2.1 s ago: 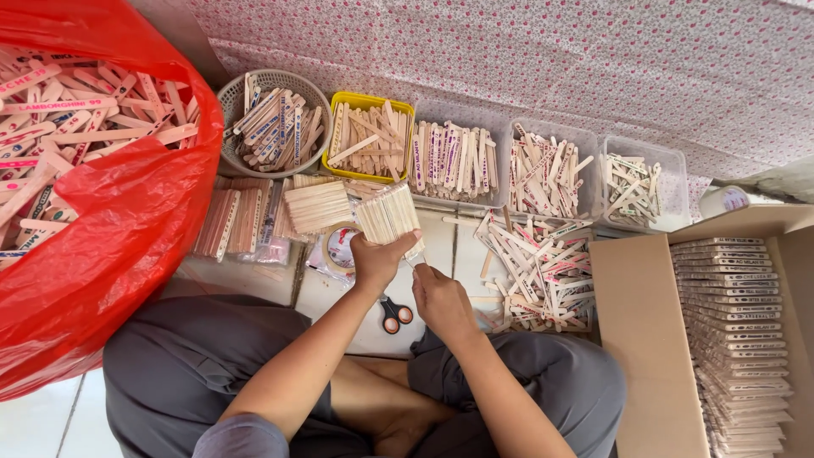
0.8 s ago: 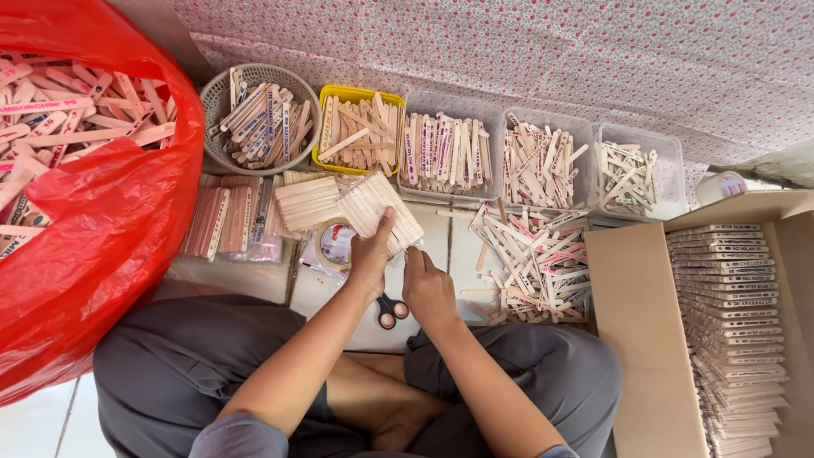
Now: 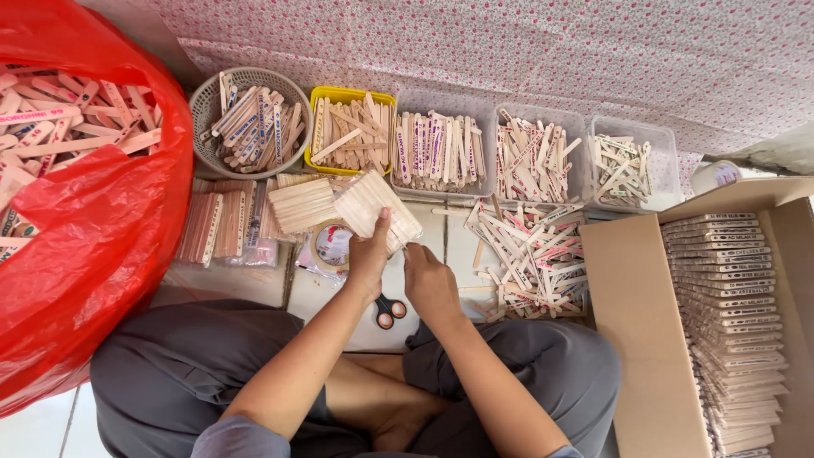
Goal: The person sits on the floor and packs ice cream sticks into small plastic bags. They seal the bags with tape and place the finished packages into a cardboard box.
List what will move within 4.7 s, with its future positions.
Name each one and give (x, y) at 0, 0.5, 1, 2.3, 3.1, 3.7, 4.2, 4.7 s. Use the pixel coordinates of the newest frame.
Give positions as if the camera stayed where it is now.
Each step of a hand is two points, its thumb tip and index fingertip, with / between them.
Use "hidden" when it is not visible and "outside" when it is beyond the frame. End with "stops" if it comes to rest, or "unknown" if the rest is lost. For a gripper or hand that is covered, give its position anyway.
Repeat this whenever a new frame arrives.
clear plastic bag of ice cream sticks: (378, 211) (391, 229) (374, 215) (394, 205) (399, 208) (398, 210) (402, 209) (396, 213)
left hand: (386, 209)/(381, 209) (405, 233)/(398, 226) (379, 218)/(377, 212) (405, 209)/(410, 214) (409, 228)/(409, 228) (422, 229)/(418, 221) (424, 233)/(418, 223) (419, 218)/(415, 219)
right hand: (408, 256)/(408, 253) (417, 242)/(418, 251) (416, 246)/(415, 258) (429, 247)/(428, 241) (429, 249)/(429, 249) (429, 255)/(430, 251) (430, 256)/(432, 251) (427, 248)/(428, 246)

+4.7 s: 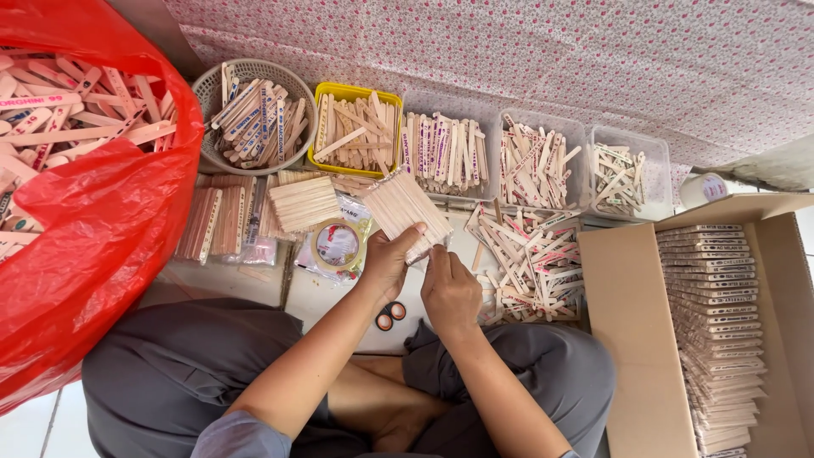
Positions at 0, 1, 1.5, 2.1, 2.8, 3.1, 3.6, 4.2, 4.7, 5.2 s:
clear plastic bag of ice cream sticks: (406, 214) (395, 210) (413, 237) (393, 238) (395, 239) (399, 242) (400, 239) (401, 236) (404, 231) (416, 259)
roll of clear tape: (336, 244) (336, 244) (355, 222) (332, 235) (332, 235) (321, 225) (350, 232) (361, 212) (353, 208) (375, 221)
left hand: (427, 220)/(422, 220) (434, 249)/(413, 224) (385, 235)/(359, 200) (414, 263)/(421, 229) (417, 266)/(423, 231) (405, 269)/(411, 225) (404, 265)/(414, 226) (410, 261)/(418, 222) (410, 235)/(394, 216) (421, 246)/(415, 235)
right hand: (435, 250)/(436, 248) (438, 257)/(437, 258) (454, 246)/(457, 249) (440, 248)/(444, 249) (425, 245)/(430, 247) (449, 252)/(453, 255) (437, 251)/(440, 253) (433, 244)/(435, 249) (432, 223)/(430, 214) (417, 235)/(421, 231)

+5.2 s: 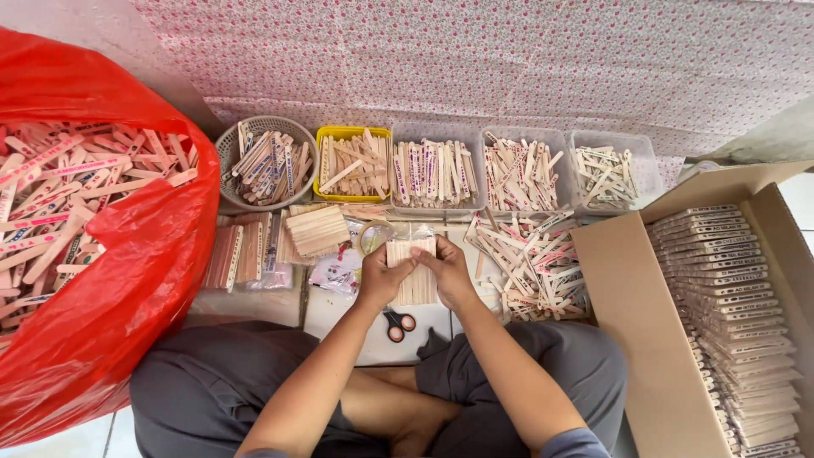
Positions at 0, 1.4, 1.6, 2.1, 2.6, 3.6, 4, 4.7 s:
left hand: (415, 255)/(408, 246) (413, 255)/(411, 252) (414, 256)/(409, 256) (411, 258)/(403, 269) (411, 257)/(413, 256) (420, 265)/(416, 265) (418, 253)/(417, 256) (422, 258)/(424, 260)
right hand: (413, 248)/(417, 244) (420, 253)/(420, 247) (420, 253)/(421, 247) (426, 243)/(421, 244) (412, 254)/(412, 244) (420, 253)/(422, 260) (419, 255)/(418, 264) (425, 255)/(424, 261)

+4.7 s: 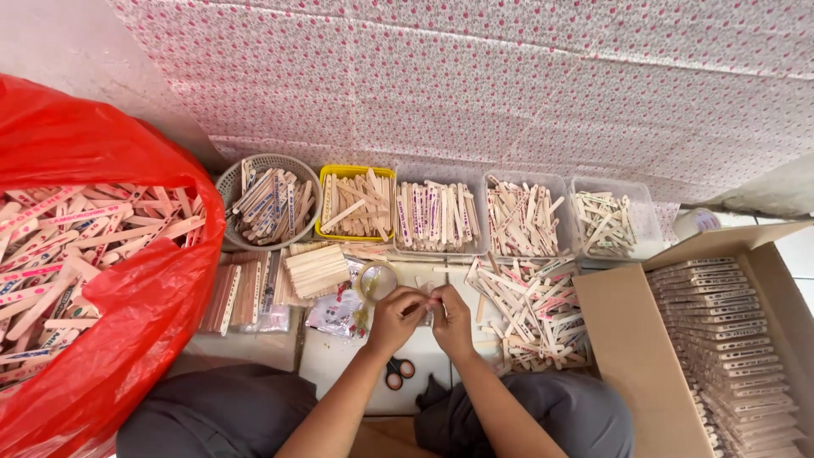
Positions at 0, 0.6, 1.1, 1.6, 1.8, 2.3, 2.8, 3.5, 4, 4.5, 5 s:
clear plastic bag of ice cream sticks: (429, 303) (417, 302) (404, 296) (402, 304) (400, 300) (315, 272) (371, 285) (419, 315) (420, 317) (424, 311) (428, 313)
single wooden ice cream stick: hidden hidden hidden hidden hidden hidden (429, 270) (419, 299) (408, 296) stops
left hand: (428, 301)/(430, 303) (414, 301)/(413, 292) (414, 307)/(405, 281) (405, 297)/(400, 293) (400, 294)/(394, 292) (306, 262)/(296, 266) (370, 278)/(365, 278) (433, 311)/(430, 308) (432, 311)/(431, 310) (425, 298)/(436, 312) (430, 299)/(437, 317)
right hand: (432, 297)/(430, 303) (422, 298)/(421, 289) (417, 311)/(412, 294) (451, 307)/(451, 299) (422, 281)/(414, 270) (391, 260)/(387, 251) (439, 283)/(445, 279) (432, 295)/(432, 299) (429, 297)/(432, 304) (429, 302)/(434, 309) (429, 304)/(434, 314)

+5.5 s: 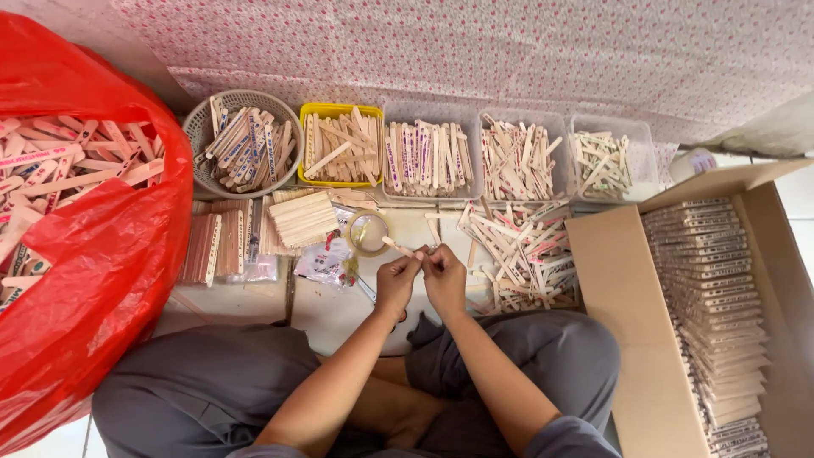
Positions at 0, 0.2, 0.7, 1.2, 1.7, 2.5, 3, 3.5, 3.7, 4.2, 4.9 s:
clear plastic bag of ice cream sticks: (418, 263) (416, 255) (404, 247) (407, 263) (405, 270) (403, 263) (400, 254) (406, 243) (406, 243) (408, 239) (448, 280)
single wooden ice cream stick: (401, 248) (394, 240) (418, 215) hidden hidden hidden hidden hidden hidden hidden hidden
left hand: (425, 251)/(429, 269) (419, 247)/(423, 262) (417, 256)/(405, 238) (419, 263)/(410, 259) (401, 240)/(397, 237) (385, 229)/(389, 238) (383, 224)/(389, 231) (396, 229)/(382, 214) (391, 231)/(381, 225) (396, 237)/(396, 236) (352, 239)/(345, 235)
right hand: (424, 256)/(432, 270) (419, 250)/(426, 267) (443, 223)/(443, 234) (434, 221)/(423, 214) (418, 241)/(419, 245) (424, 232)/(418, 236) (422, 233)/(416, 232) (423, 229)/(437, 220) (424, 230)/(434, 219) (422, 235)/(424, 233) (445, 240)/(446, 226)

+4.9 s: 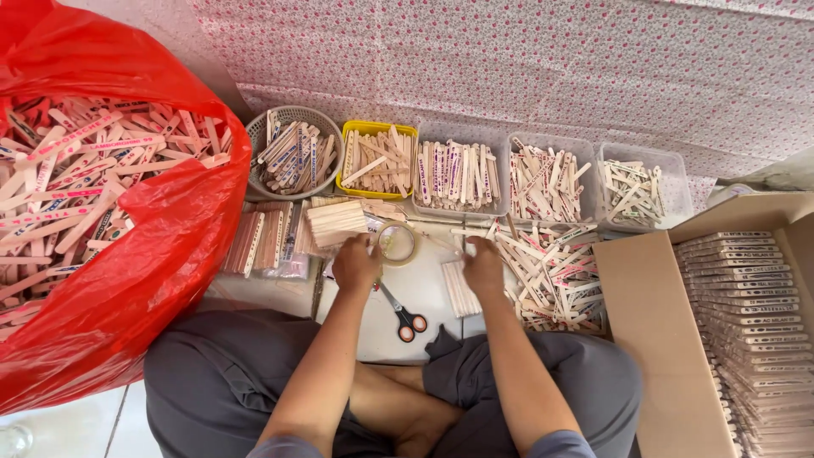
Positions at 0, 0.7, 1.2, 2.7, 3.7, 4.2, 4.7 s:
roll of clear tape: (397, 243) (415, 236) (417, 236) (414, 250) (415, 248) (416, 250) (426, 248)
left hand: (376, 247)/(370, 243) (395, 233)/(395, 225) (402, 238)/(395, 233) (405, 236)/(409, 222) (404, 232)/(405, 218) (403, 231)/(404, 218) (415, 240)/(424, 233)
right hand: (465, 256)/(467, 242) (445, 249)/(441, 234) (448, 251)/(447, 231) (425, 268)/(417, 267) (429, 259)/(422, 270) (432, 266)/(424, 270) (432, 255)/(441, 281)

